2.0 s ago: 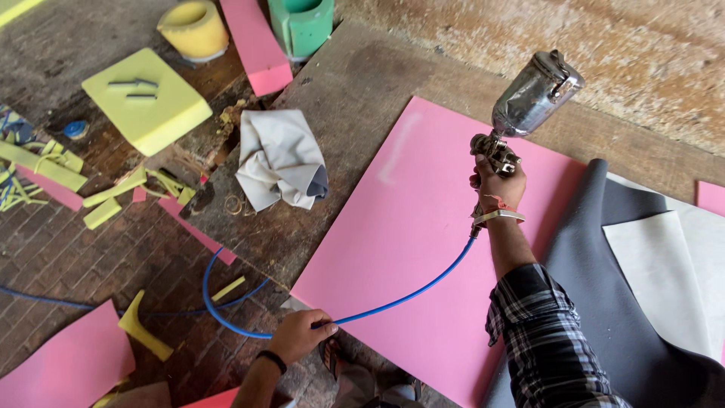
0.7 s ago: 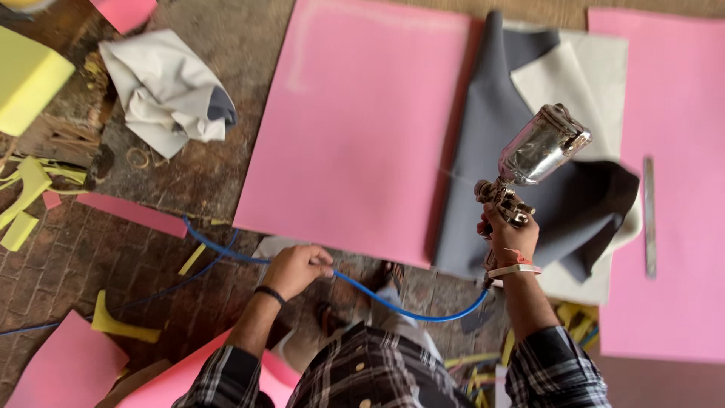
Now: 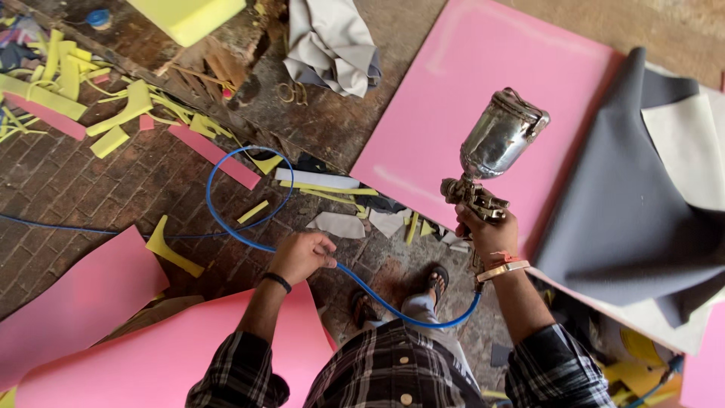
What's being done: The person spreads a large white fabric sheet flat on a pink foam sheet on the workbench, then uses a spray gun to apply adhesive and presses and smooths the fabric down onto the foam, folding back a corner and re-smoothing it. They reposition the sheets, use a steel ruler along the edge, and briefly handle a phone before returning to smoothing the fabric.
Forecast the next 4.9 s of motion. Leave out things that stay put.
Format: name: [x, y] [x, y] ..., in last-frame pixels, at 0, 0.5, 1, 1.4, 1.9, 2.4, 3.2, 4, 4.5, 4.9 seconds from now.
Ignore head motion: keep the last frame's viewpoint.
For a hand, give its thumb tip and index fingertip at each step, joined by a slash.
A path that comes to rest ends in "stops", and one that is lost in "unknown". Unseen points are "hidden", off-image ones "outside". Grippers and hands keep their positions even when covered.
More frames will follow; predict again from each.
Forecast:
metal spray gun: [489, 159] [581, 148] [686, 128] [633, 217] outside [601, 215] [662, 104] outside outside outside
blue air hose: [362, 284] [392, 266] [411, 246] [426, 283] [436, 251] [425, 286] [431, 249] [276, 172] [227, 95] [335, 229]
left hand: [334, 263]/[331, 251] [374, 248]/[368, 240] [393, 229]/[389, 221] [428, 258]/[424, 250] [422, 233]/[416, 225] [434, 260]/[429, 248] [426, 217]/[422, 208] [239, 129]/[232, 123] [228, 121]/[231, 122] [272, 97]/[274, 97]
right hand: [461, 207]/[467, 194] [533, 196]/[547, 181] [598, 171]/[620, 155] [585, 255]/[595, 251] [669, 186]/[690, 173] [566, 262]/[568, 248] [604, 155]/[613, 143] [316, 8]/[318, 13] outside [286, 19]/[292, 15]

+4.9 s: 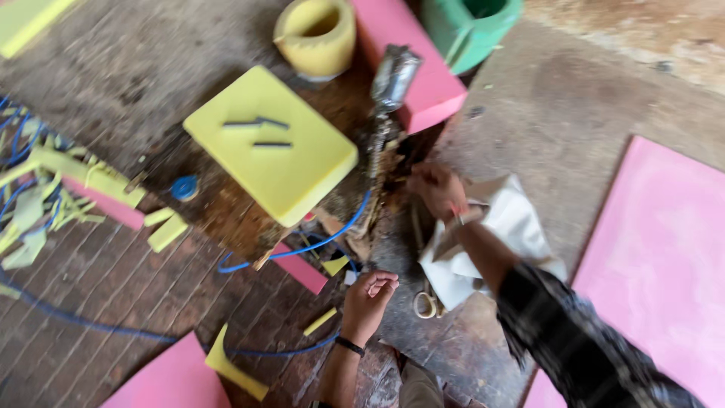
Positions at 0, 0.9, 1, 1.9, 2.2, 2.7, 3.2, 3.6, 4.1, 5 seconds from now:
left hand: [394, 283]/[395, 279] outside outside outside outside outside outside outside outside outside
right hand: [411, 180]/[414, 170] outside outside outside outside outside outside outside outside outside

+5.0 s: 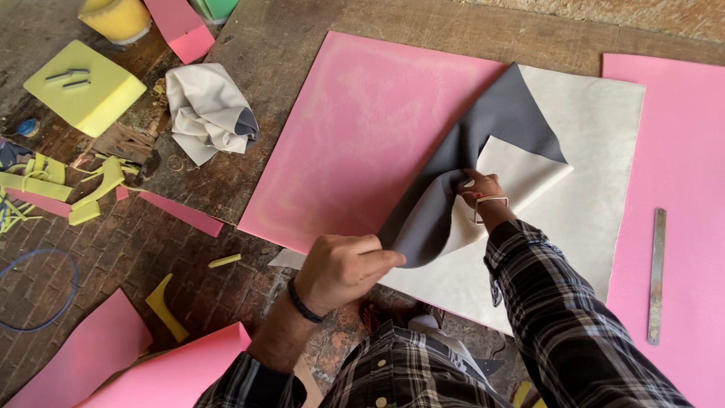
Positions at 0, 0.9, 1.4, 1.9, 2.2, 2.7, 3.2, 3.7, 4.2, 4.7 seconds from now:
large white and grey fabric sheet: [504, 187] [482, 180] [459, 184] [354, 162] [335, 158] [345, 171] [382, 181] [413, 194] [438, 197] [448, 190]
left hand: [394, 261]/[398, 258] [329, 212]/[328, 204] [228, 184]/[219, 180] [240, 199]/[232, 201] [261, 211]/[253, 212] [260, 212]/[254, 209] [371, 224]/[375, 197] [363, 234]/[375, 208] [408, 176]/[409, 156] [403, 143]/[401, 135]
right hand: [452, 190]/[465, 164] [479, 130]/[486, 134] outside [382, 13]/outside [346, 35]/[338, 14] [352, 72]/[356, 44] [324, 125]/[340, 87] [285, 159]/[331, 134] [381, 206]/[388, 197] [430, 149]/[457, 133]

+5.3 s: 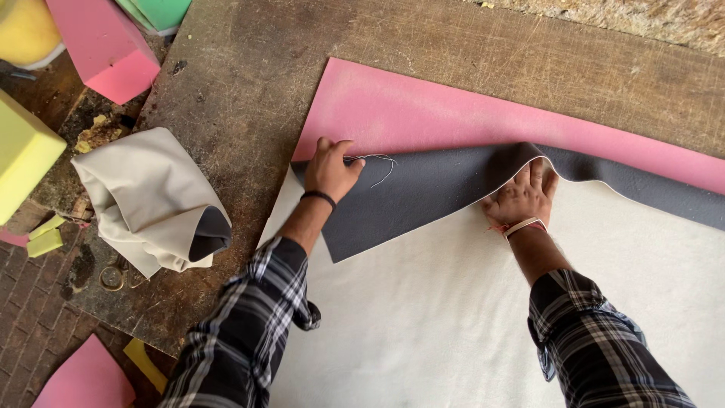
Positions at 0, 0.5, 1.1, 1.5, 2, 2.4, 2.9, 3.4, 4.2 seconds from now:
large white and grey fabric sheet: [464, 283] [470, 284] [492, 260] [475, 257] [452, 238] [470, 232] [492, 257] stops
loose white thread: [379, 164] [264, 124] hidden hidden hidden hidden hidden hidden hidden
left hand: [359, 160]/[348, 142] [228, 116]/[233, 119] [472, 232]/[470, 194] [439, 176]/[432, 138] [380, 146]/[364, 113] [383, 120]/[390, 88] [380, 94]/[378, 60] [371, 92]/[368, 59] [464, 190]/[455, 152]
right hand: [479, 192]/[506, 155] [479, 196]/[501, 169] [480, 143]/[509, 107] [478, 136]/[505, 99] [486, 134]/[514, 100] [388, 133]/[405, 99] [372, 127]/[386, 91] [492, 130]/[535, 97] [477, 186]/[509, 152]

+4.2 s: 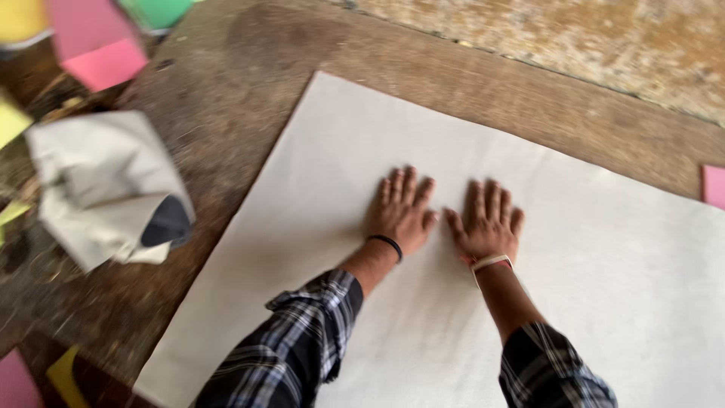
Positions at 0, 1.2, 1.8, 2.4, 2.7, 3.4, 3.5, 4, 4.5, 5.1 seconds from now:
large white and grey fabric sheet: [453, 272] [453, 272] [453, 272] [453, 272] [453, 272] [453, 272] [453, 272] [453, 272] [445, 286] [372, 263]
left hand: [437, 213]/[430, 177] [306, 376]/[297, 328] [359, 339]/[353, 292] [418, 199]/[413, 160] [377, 155]/[370, 119] [370, 156]/[359, 123] [375, 185]/[368, 151] outside/[442, 388] outside/[400, 407] [291, 288]/[286, 289]
right hand: [449, 211]/[480, 182] outside/[366, 384] [385, 352]/[420, 315] [453, 186]/[489, 157] [458, 164]/[493, 135] [463, 329]/[508, 318] [456, 382]/[501, 373] outside outside [250, 371]/[250, 352]

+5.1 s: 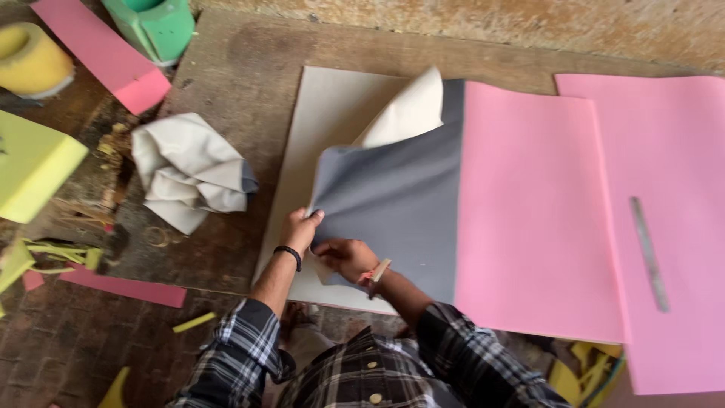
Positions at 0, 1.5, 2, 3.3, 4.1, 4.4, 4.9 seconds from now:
large white and grey fabric sheet: [374, 193] [372, 192] [349, 195] outside stops
pink foam sheet: [532, 210] [532, 210] [528, 225] [441, 153] hidden hidden hidden
left hand: [331, 209]/[326, 215] [300, 234]/[290, 215] [300, 217]/[298, 222] [220, 248]/[225, 245] outside outside outside
right hand: [325, 261]/[319, 253] [326, 238]/[332, 235] [348, 285]/[370, 270] [281, 232]/[284, 228] [122, 354]/[126, 350] [92, 396]/[97, 393] outside

